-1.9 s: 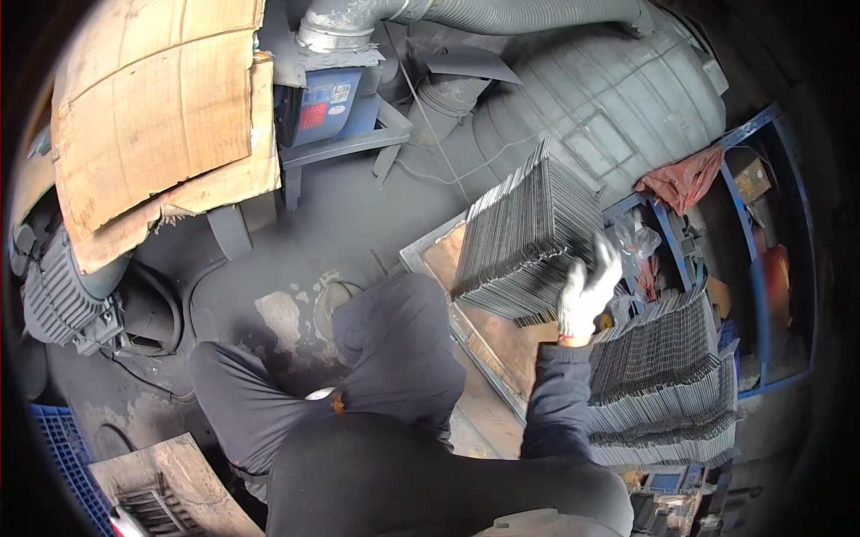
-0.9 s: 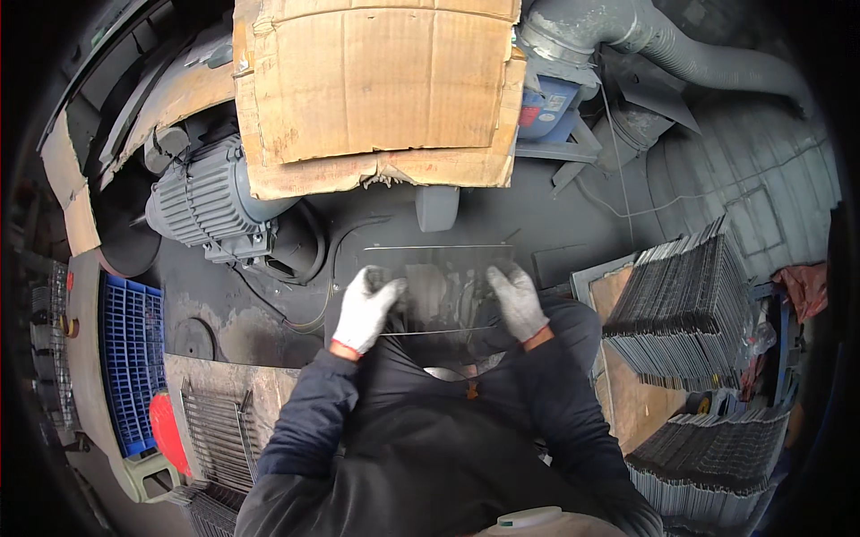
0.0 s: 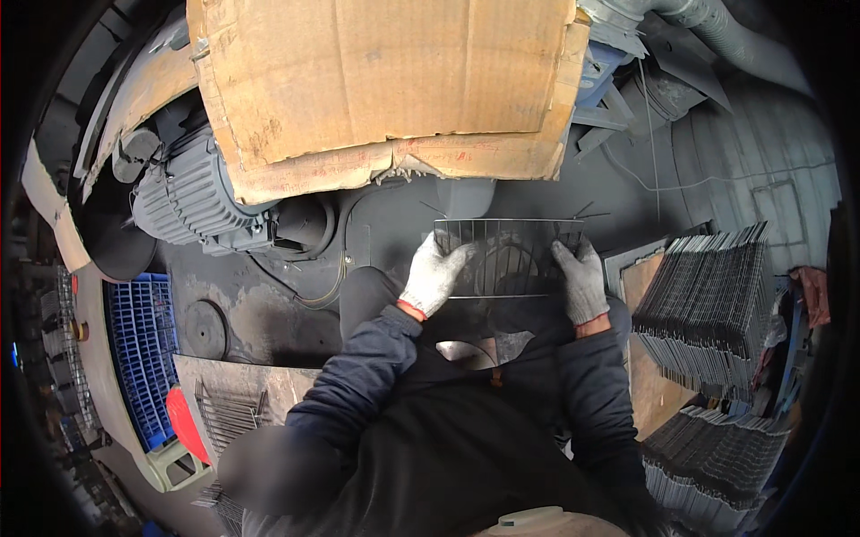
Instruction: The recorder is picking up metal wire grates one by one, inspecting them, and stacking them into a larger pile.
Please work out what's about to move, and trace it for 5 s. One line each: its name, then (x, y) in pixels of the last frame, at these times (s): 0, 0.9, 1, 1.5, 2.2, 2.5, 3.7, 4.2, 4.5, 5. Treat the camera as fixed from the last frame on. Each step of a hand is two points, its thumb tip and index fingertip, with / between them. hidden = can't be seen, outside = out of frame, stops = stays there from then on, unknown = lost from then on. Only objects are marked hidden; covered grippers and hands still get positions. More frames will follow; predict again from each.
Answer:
metal wire grate: (508, 258) (430, 273) (449, 272) (421, 280) (357, 289) (406, 349) (495, 252) (500, 255) (431, 265) (429, 273)
left hand: (466, 249)/(458, 242) (395, 261)/(392, 255) (414, 254)/(410, 245) (374, 258)/(378, 255) (302, 276)/(298, 275) (390, 371)/(371, 352) (453, 243)/(442, 235) (458, 243)/(448, 238) (396, 248)/(386, 249) (389, 253)/(382, 253)
right hand: (553, 242)/(552, 233) (476, 239)/(475, 243) (499, 241)/(495, 246) (476, 275)/(473, 275) (416, 294)/(415, 278) (444, 340)/(446, 302) (539, 232)/(541, 221) (543, 233)/(545, 223) (476, 234)/(475, 226) (471, 235)/(478, 240)

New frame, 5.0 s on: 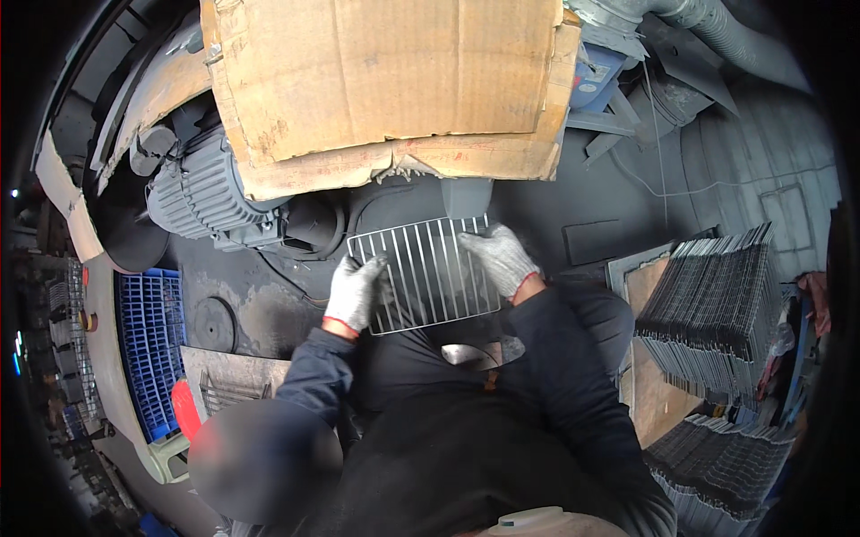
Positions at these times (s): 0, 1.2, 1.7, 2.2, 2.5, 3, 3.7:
metal wire grate: (425, 275) (423, 279) (363, 321) (408, 319) (413, 332) (424, 337) (459, 336)
left hand: (385, 256)/(379, 256) (369, 259)/(374, 257) (314, 335)/(309, 323) (354, 338)/(347, 328) (360, 344)/(353, 335) (371, 331)/(372, 320) (344, 325)/(372, 308)
right hand: (465, 237)/(473, 242) (468, 264)/(466, 257) (416, 309)/(420, 293) (466, 326)/(469, 309) (474, 327)/(473, 309) (488, 318)/(482, 307) (541, 312)/(533, 296)

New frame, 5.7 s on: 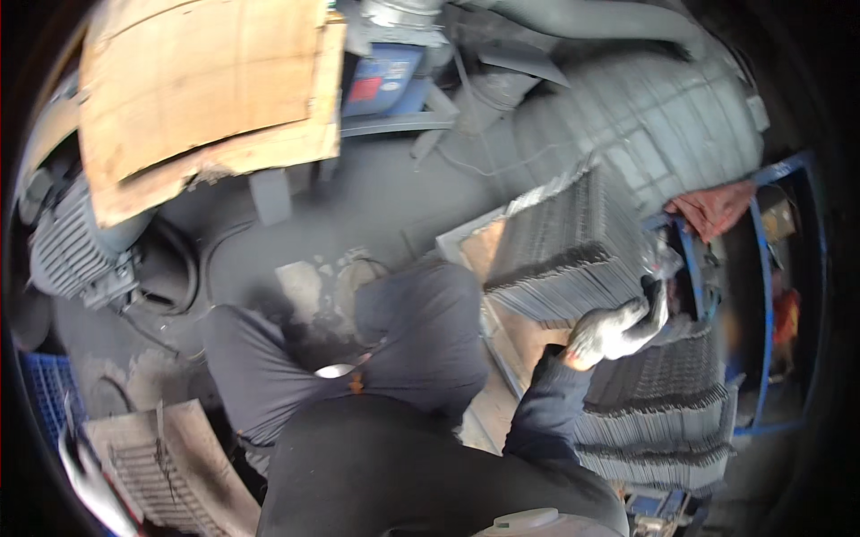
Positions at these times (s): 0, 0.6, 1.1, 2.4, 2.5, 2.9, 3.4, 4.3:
metal wire grate: hidden (299, 272) (356, 249) (285, 271) (294, 267) (311, 266) (347, 254) (307, 241)
right hand: (636, 296)/(651, 284) (339, 256)/(341, 246) (393, 229)/(396, 220) (326, 245)/(329, 246) (346, 255)/(342, 242) (357, 247)/(352, 241) (394, 230)/(388, 223) (357, 271)/(352, 246)

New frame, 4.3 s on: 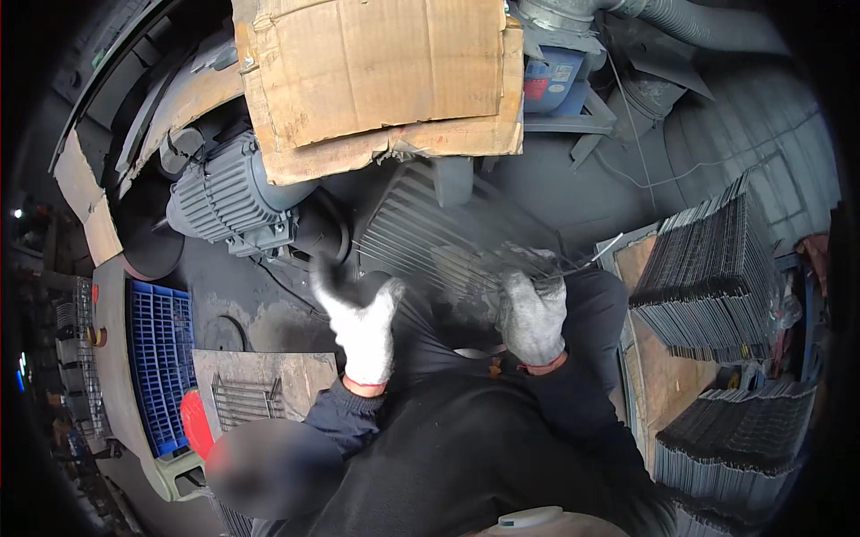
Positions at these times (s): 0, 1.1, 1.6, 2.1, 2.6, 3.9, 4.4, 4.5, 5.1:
metal wire grate: (454, 242) (446, 242) (467, 242) (506, 243) (516, 242) (442, 259) (464, 235) (436, 244) (495, 240)
left hand: (393, 282)/(338, 254) (413, 251)/(404, 247) (432, 248)/(425, 243) (448, 243)/(450, 243) (451, 238)/(454, 239) (396, 277)/(383, 267) (425, 244)/(413, 245) (401, 254)/(394, 254) (433, 232)/(442, 233)
right hand: (502, 274)/(499, 249) (485, 231)/(487, 219) (505, 228)/(504, 216) (547, 234)/(538, 222) (551, 236)/(544, 222) (494, 251)/(496, 235) (497, 214)/(503, 201) (471, 221)/(474, 208) (557, 204)/(545, 201)

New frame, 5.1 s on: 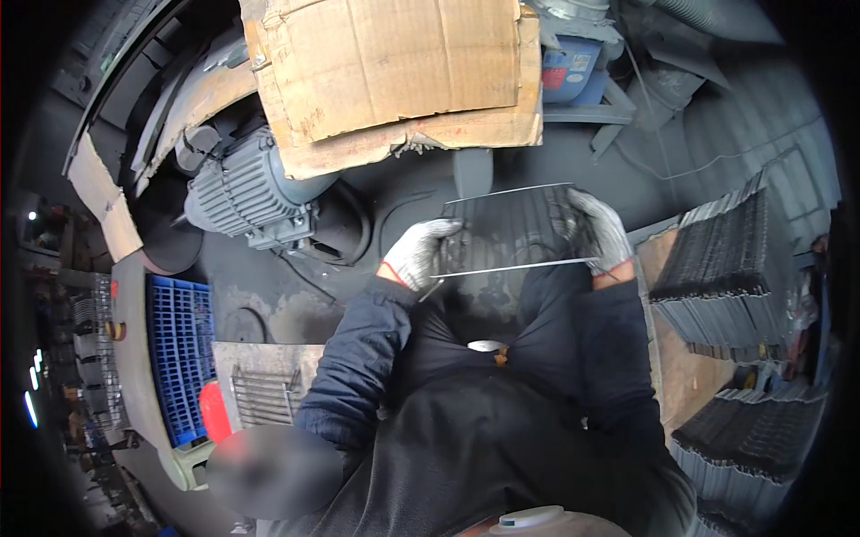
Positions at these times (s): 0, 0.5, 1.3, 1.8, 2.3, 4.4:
metal wire grate: (513, 232) (788, 249) (783, 263) (784, 265) (789, 271) hidden
metal wire grate: hidden hidden hidden (255, 384) (260, 399) (502, 250)
left hand: (451, 224)/(460, 226) (464, 301)/(467, 275) (238, 385)/(234, 391) (230, 401)/(227, 403) (200, 373)/(187, 359) (451, 233)/(451, 232)
right hand: (575, 196)/(564, 193) (822, 344)/(831, 321) (778, 289)/(782, 263) (761, 294)/(773, 270) (630, 334)/(680, 290) (552, 226)/(545, 224)

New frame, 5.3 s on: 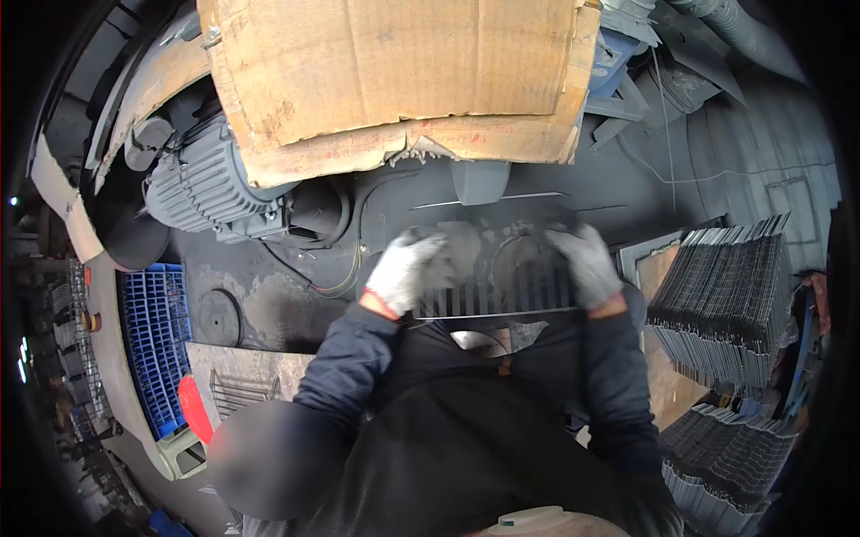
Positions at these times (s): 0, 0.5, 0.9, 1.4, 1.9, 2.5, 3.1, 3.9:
metal wire grate: (492, 259) (377, 312) (470, 265) (466, 260) (513, 233) (510, 256) (524, 263) (451, 313)
left hand: (440, 239)/(444, 236) (318, 311)/(317, 301) (409, 328)/(326, 303) (427, 283)/(416, 286) (472, 240)/(465, 238) (464, 249)/(456, 246) (465, 248)/(467, 246) (398, 335)/(394, 324)
right hand: (550, 234)/(541, 217) (452, 284)/(467, 253) (519, 305)/(527, 287) (559, 278)/(585, 244) (555, 225)/(556, 212) (560, 232)/(553, 227) (578, 231)/(568, 223) (515, 293)/(508, 271)

